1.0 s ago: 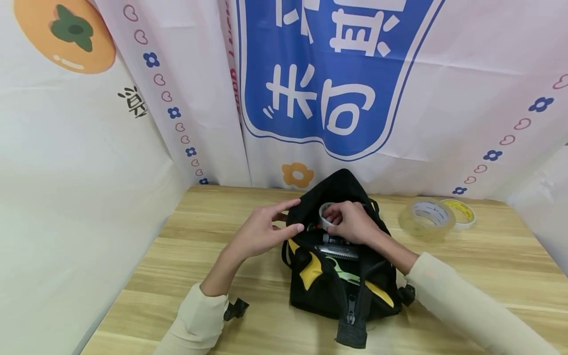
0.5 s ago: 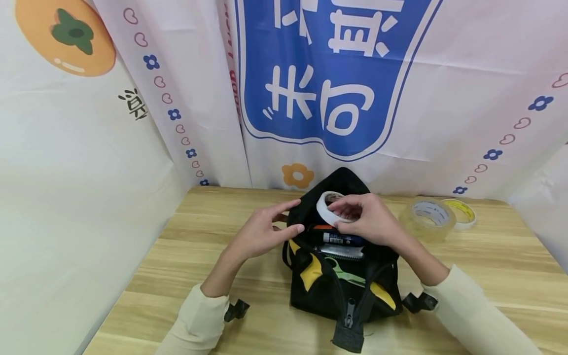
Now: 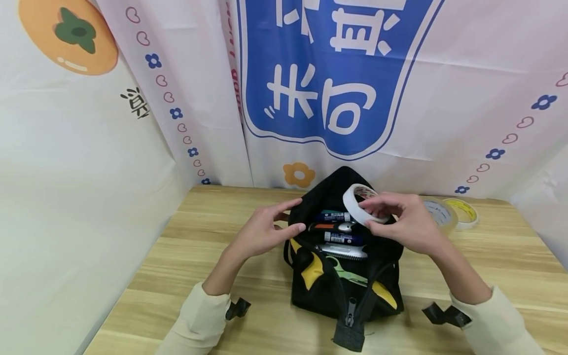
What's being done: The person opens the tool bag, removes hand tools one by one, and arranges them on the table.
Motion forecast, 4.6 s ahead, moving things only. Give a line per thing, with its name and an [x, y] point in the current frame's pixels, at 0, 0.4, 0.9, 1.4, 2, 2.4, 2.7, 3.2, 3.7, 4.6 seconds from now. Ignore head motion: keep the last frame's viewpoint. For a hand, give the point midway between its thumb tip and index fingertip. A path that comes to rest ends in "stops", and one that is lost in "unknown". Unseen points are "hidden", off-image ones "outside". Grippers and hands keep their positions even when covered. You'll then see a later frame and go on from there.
white tape roll: [364, 204] [385, 211] [430, 214] [456, 221] [476, 229] [482, 232] [477, 240] stops
right hand: [354, 217] [380, 223] [419, 221] [446, 227] [464, 235] [471, 238] [465, 242] [453, 244] [448, 238] [418, 218]

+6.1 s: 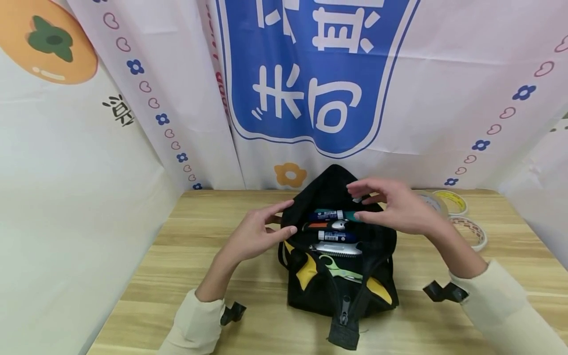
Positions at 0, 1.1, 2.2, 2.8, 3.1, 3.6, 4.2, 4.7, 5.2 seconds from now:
silver utility knife: [336, 248] [336, 248] [328, 249] [322, 232] [329, 211] [351, 209] [400, 213] [421, 231] [427, 259]
right hand: [343, 203] [317, 232] [318, 249] [315, 233] [318, 214] [341, 210] [381, 201] [396, 215] [403, 244]

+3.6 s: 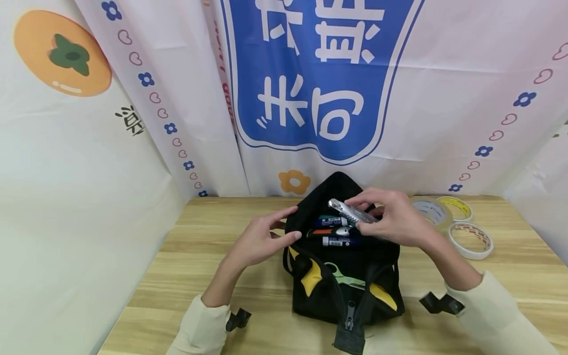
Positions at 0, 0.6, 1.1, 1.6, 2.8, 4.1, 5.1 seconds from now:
silver utility knife: [354, 213] [403, 217] [425, 236] [432, 264] [427, 280] [420, 277] [420, 277]
right hand: [344, 214] [384, 206] [400, 220] [407, 249] [400, 259] [369, 205] [328, 221]

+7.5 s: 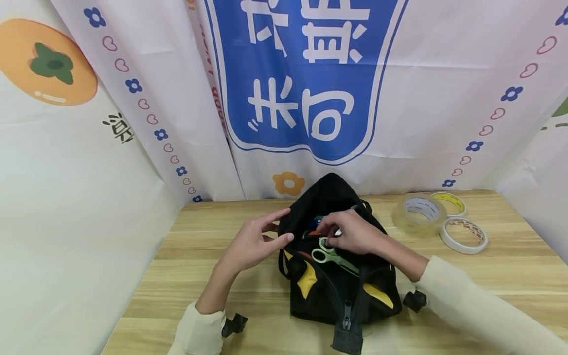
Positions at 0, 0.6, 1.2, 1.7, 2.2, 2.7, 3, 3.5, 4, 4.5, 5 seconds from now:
light green scissors: [335, 257] [332, 241] [332, 240] [333, 242] [333, 243] [340, 232] [347, 218] [380, 212] [408, 221] [431, 240] [444, 255]
right hand: [313, 237] [321, 226] [323, 229] [323, 230] [323, 238] [329, 220] [338, 203] [368, 190] [396, 197] [419, 216] [430, 230]

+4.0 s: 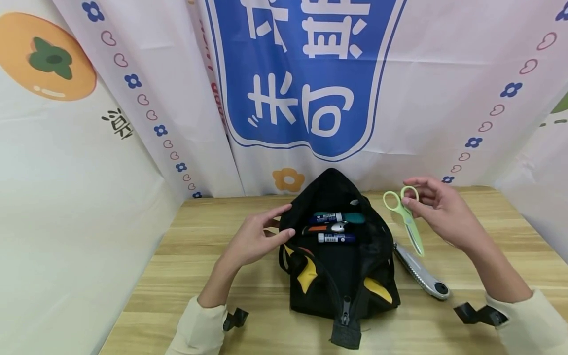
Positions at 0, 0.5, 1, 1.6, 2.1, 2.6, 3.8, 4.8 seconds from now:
light green scissors: [407, 217] [436, 235] [448, 251] [451, 263] stops
right hand: [395, 193] [417, 212] [429, 226] [433, 238] [440, 243] [422, 224] [356, 206] [316, 222]

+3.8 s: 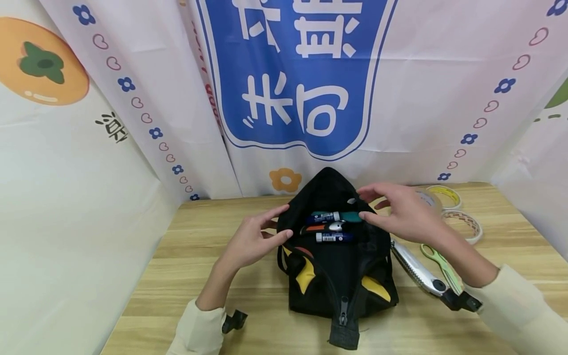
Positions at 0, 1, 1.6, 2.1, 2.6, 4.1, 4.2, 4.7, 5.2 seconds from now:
blue glue stick with white end: [335, 237] [335, 237] [327, 238] [328, 242] [324, 230] [428, 234] [435, 237] [466, 255] [469, 271]
right hand: [352, 205] [313, 222] [312, 235] [315, 242] [311, 229] [410, 221] [418, 225] [448, 241] [451, 253]

